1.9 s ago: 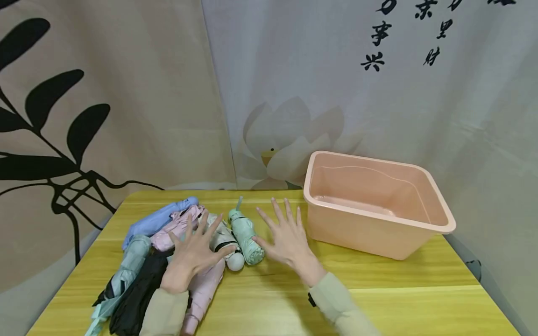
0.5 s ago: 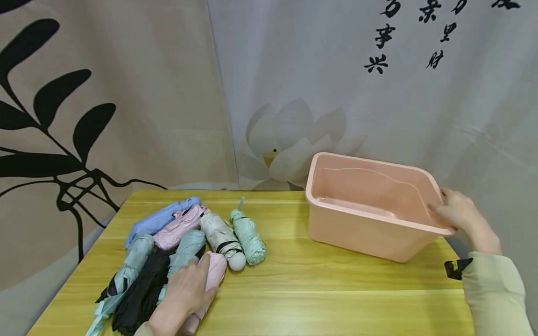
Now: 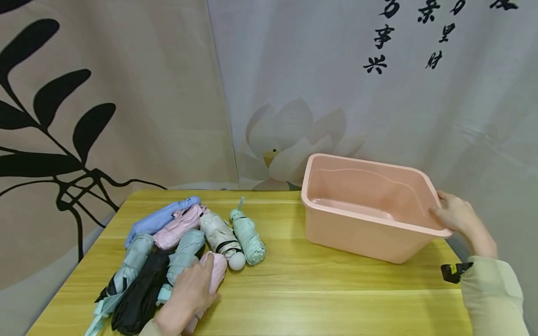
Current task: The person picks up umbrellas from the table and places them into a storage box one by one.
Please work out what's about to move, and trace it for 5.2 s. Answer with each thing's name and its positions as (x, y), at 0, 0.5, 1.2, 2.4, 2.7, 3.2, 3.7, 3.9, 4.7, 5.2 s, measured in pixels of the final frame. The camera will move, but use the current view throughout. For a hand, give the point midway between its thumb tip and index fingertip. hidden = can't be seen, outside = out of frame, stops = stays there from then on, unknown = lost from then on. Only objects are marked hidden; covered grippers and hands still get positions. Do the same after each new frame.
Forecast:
pink plastic storage box: (372, 208) (353, 214) (326, 226) (311, 237) (309, 238) (307, 238) (305, 239) stops
light pink folded umbrella: (205, 288) (205, 289) (205, 290) (189, 258) (188, 242) (201, 219) (217, 198) (224, 194) (265, 182) (291, 183)
left hand: (211, 275) (210, 275) (211, 273) (192, 235) (189, 219) (198, 204) (212, 189) (221, 188) (264, 184) (289, 186)
right hand: (426, 199) (409, 200) (383, 204) (371, 208) (370, 209) (369, 211) (367, 211) (366, 211) stops

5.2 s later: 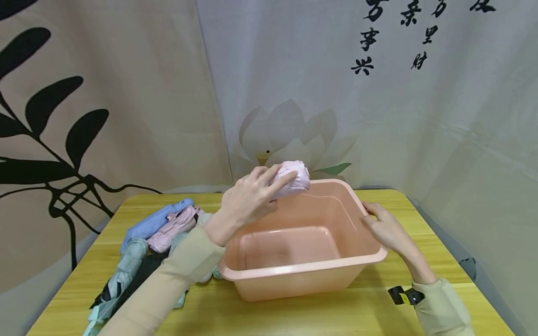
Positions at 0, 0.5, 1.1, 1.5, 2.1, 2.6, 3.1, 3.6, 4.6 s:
light pink folded umbrella: (282, 183) (299, 181) (314, 187) (316, 194) (315, 205) (318, 217) (318, 226) (310, 242) (300, 250)
left hand: (280, 186) (299, 185) (314, 190) (316, 197) (317, 207) (318, 225) (319, 231) (320, 228) (313, 205)

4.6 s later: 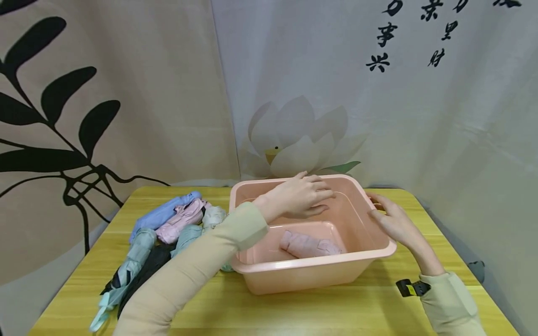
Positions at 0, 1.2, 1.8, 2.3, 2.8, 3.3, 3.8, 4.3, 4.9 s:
white folded umbrella with black trim: (214, 226) (214, 226) (214, 226) (216, 240) (216, 240) (216, 241) (217, 235) (219, 220) (220, 199)
left hand: (326, 201) (225, 183) (218, 215) (219, 219) (219, 219) (218, 219) (216, 212) (216, 198) (209, 190)

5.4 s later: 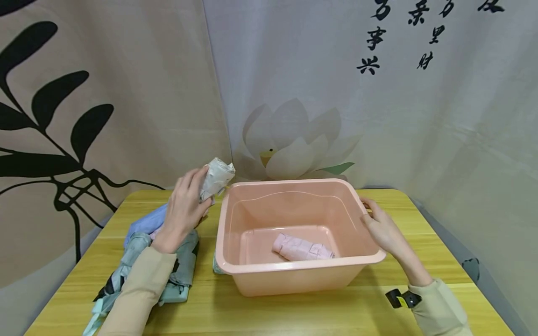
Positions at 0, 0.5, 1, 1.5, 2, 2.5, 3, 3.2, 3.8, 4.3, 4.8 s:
white folded umbrella with black trim: (209, 189) (218, 181) (237, 173) (261, 173) (282, 176) (296, 181) (307, 189) (309, 194) (316, 207) (319, 216) (321, 222)
left hand: (204, 182) (217, 177) (239, 171) (267, 172) (287, 173) (304, 181) (313, 190) (314, 195) (320, 211) (323, 231) (327, 239)

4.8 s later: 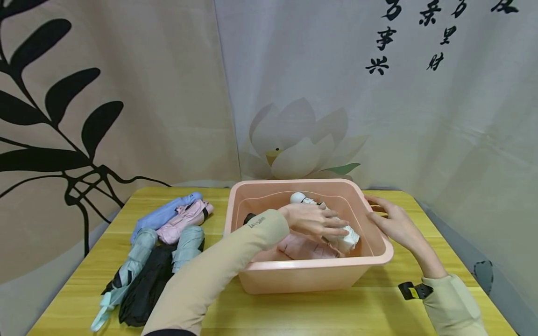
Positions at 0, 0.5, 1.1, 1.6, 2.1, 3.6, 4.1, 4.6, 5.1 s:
white folded umbrella with black trim: (327, 222) (327, 223) (316, 237) (312, 235) stops
mint green folded umbrella: (223, 262) (223, 262) (223, 262) (223, 262) (223, 262) hidden hidden (220, 247) (216, 242)
left hand: (333, 239) (333, 239) (335, 231) (339, 218) (318, 202) (228, 242) (229, 247) (226, 254) (220, 235)

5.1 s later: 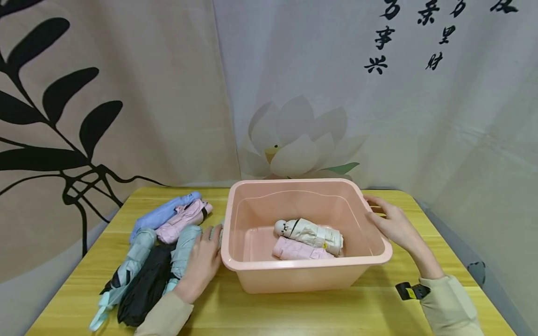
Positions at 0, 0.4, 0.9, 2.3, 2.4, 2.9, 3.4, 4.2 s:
mint green folded umbrella: (213, 243) (208, 234) (205, 216) (252, 180) (260, 183) (283, 190) (302, 192) (318, 193)
left hand: (218, 235) (212, 229) (202, 221) (241, 188) (248, 190) (272, 193) (291, 192) (306, 191)

